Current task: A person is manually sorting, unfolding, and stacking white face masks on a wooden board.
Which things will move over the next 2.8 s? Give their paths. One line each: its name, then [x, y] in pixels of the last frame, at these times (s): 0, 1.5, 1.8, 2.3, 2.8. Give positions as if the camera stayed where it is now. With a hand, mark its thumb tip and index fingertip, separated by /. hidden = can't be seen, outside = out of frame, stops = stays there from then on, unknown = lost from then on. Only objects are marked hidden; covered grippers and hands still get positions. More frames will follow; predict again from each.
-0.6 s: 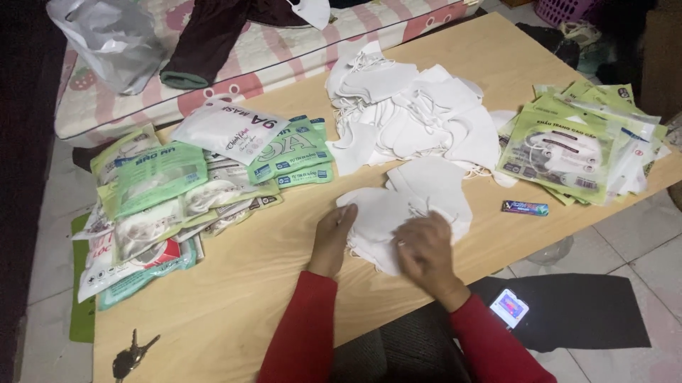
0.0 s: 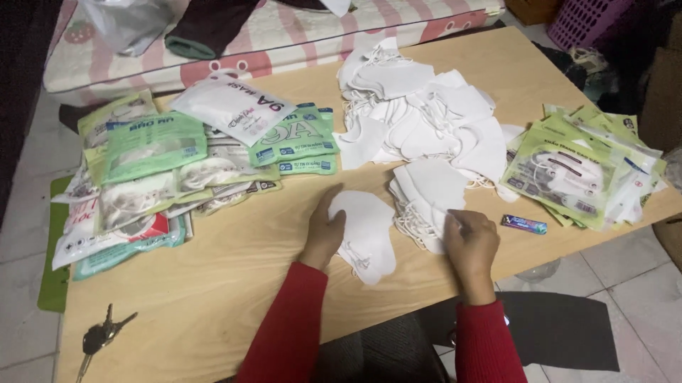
white face mask: hidden [387, 217] [361, 232] [363, 234] hidden
white face mask: hidden hidden [430, 199] [431, 199] [363, 235]
left hand: [343, 209]/[339, 184] [335, 189]/[345, 199] [349, 210]/[334, 195] [343, 207]/[347, 200] [341, 212]/[349, 202]
right hand: [448, 218]/[450, 212] [416, 244]/[416, 243] [403, 240]/[404, 242] [452, 226]/[448, 224] [392, 253]/[387, 244]

